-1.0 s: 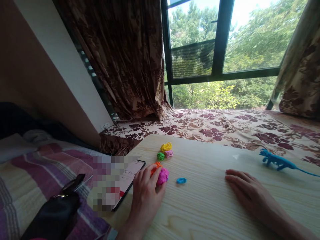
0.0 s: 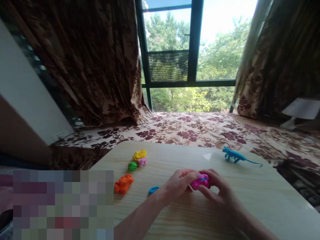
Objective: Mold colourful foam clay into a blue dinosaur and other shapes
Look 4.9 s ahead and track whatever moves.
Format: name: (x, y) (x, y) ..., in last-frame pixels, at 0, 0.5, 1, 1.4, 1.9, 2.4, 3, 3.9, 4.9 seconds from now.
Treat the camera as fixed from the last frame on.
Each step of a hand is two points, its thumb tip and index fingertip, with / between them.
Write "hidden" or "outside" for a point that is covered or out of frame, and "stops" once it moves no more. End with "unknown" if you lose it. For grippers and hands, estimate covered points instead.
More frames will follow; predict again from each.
magenta foam clay lump: (200, 181) (199, 180) (199, 185) (200, 188) (200, 180) (200, 183) (198, 191) (190, 193) (185, 179)
left hand: (201, 175)/(208, 180) (197, 178)/(202, 174) (200, 185)/(204, 189) (201, 184)/(205, 196) (195, 175)/(203, 185) (195, 175)/(195, 181) (189, 172)/(207, 185) (197, 184)/(204, 187) (184, 166)/(190, 169)
right hand: (202, 187)/(199, 176) (202, 180)/(199, 173) (203, 196)/(200, 182) (206, 189)/(203, 186) (204, 187)/(203, 168) (202, 189)/(201, 176) (202, 201)/(192, 180) (198, 205)/(195, 175) (200, 191)/(194, 180)

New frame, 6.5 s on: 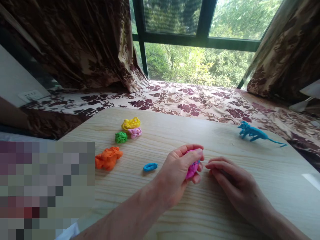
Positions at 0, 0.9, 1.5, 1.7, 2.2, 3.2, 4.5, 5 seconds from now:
magenta foam clay lump: (192, 168) (197, 162) (192, 165) (185, 168) (198, 164) (189, 161) (186, 167) (201, 161)
left hand: (202, 151)/(203, 150) (204, 153)/(206, 152) (203, 151)/(201, 154) (194, 140)/(193, 156) (195, 143)/(205, 148) (197, 132)/(194, 155) (195, 139)/(192, 161) (203, 147)/(201, 146)
right hand: (216, 172)/(206, 168) (217, 174)/(208, 172) (216, 177)/(207, 173) (217, 176)/(208, 174) (216, 175)/(208, 175) (219, 174)/(209, 174) (217, 175)/(207, 175) (212, 183)/(215, 155)

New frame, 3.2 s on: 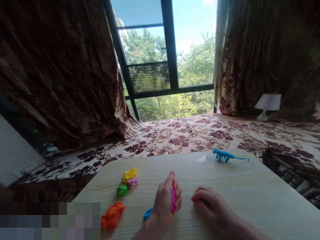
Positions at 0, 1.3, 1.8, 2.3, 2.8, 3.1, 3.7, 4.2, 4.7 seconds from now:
magenta foam clay lump: (173, 197) (172, 203) (183, 194) (194, 199) (191, 192) (201, 190) (192, 197) (189, 192) (196, 192)
left hand: (175, 173)/(176, 191) (175, 178)/(176, 196) (182, 183)/(182, 182) (198, 201)/(200, 192) (193, 192)/(197, 185) (183, 186)/(186, 179) (181, 192)/(184, 189) (184, 189)/(187, 189) (198, 198)/(199, 188)
right hand: (199, 202)/(193, 205) (200, 203)/(192, 206) (195, 212)/(191, 187) (199, 210)/(192, 194) (198, 202)/(192, 185) (205, 199)/(195, 187) (186, 179)/(193, 193) (193, 189)/(189, 184) (198, 187)/(197, 188)

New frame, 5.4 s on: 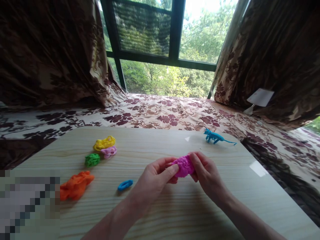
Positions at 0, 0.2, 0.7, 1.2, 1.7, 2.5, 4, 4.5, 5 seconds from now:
magenta foam clay lump: (183, 167) (181, 169) (183, 174) (181, 163) (182, 164) (181, 167) (175, 169) (179, 173) (175, 163)
left hand: (178, 166)/(182, 161) (180, 168)/(180, 166) (181, 171)/(189, 163) (181, 168)/(182, 164) (175, 165)/(183, 163) (179, 171)/(184, 162) (176, 167)/(183, 164) (177, 167)/(184, 174) (172, 161)/(177, 169)
right hand: (191, 155)/(189, 166) (186, 161)/(185, 165) (189, 158)/(191, 171) (183, 165)/(183, 172) (191, 159)/(187, 172) (189, 171)/(185, 174) (185, 174)/(181, 156) (186, 170)/(186, 174) (182, 172)/(177, 158)

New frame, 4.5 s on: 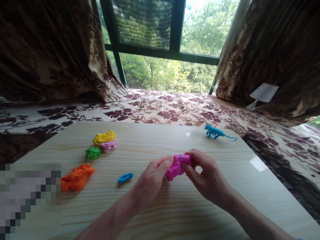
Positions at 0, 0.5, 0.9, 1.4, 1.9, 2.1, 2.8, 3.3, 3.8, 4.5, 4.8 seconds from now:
magenta foam clay lump: (178, 166) (175, 157) (170, 155) (171, 160) (179, 155) (175, 156) (179, 166) (156, 168) (163, 172) (196, 165) (180, 158)
left hand: (176, 160)/(183, 167) (171, 154)/(176, 162) (166, 148)/(178, 156) (171, 161)/(178, 161) (174, 156)/(184, 157) (179, 160)/(189, 164) (178, 165)/(180, 177) (160, 145)/(159, 158) (161, 145)/(173, 158) (189, 170)/(192, 167) (177, 158)/(177, 155)
right hand: (185, 164)/(185, 167) (181, 165)/(176, 151) (184, 168)/(172, 149) (181, 165)/(171, 156) (184, 160)/(182, 153) (183, 163)/(179, 156) (184, 162)/(180, 161) (174, 182)/(162, 169) (172, 185)/(159, 169) (193, 154)/(189, 155) (186, 157)/(179, 150)

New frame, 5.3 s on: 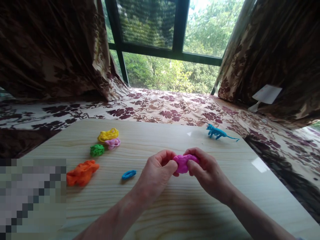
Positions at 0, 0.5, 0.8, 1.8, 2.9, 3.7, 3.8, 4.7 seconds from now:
magenta foam clay lump: (184, 163) (179, 158) (179, 164) (184, 158) (180, 162) (176, 159) (175, 160) (170, 165)
left hand: (179, 164)/(182, 163) (178, 154)/(180, 156) (177, 155)/(181, 165) (178, 154)/(185, 155) (181, 160)/(187, 155) (176, 153)/(181, 152) (176, 152)/(184, 153) (174, 150)/(182, 152)
right hand: (189, 162)/(185, 160) (183, 166)/(180, 151) (180, 173)/(176, 157) (180, 171)/(184, 144) (185, 169)/(178, 159) (183, 168)/(177, 155) (181, 169)/(178, 158) (180, 172)/(173, 167)

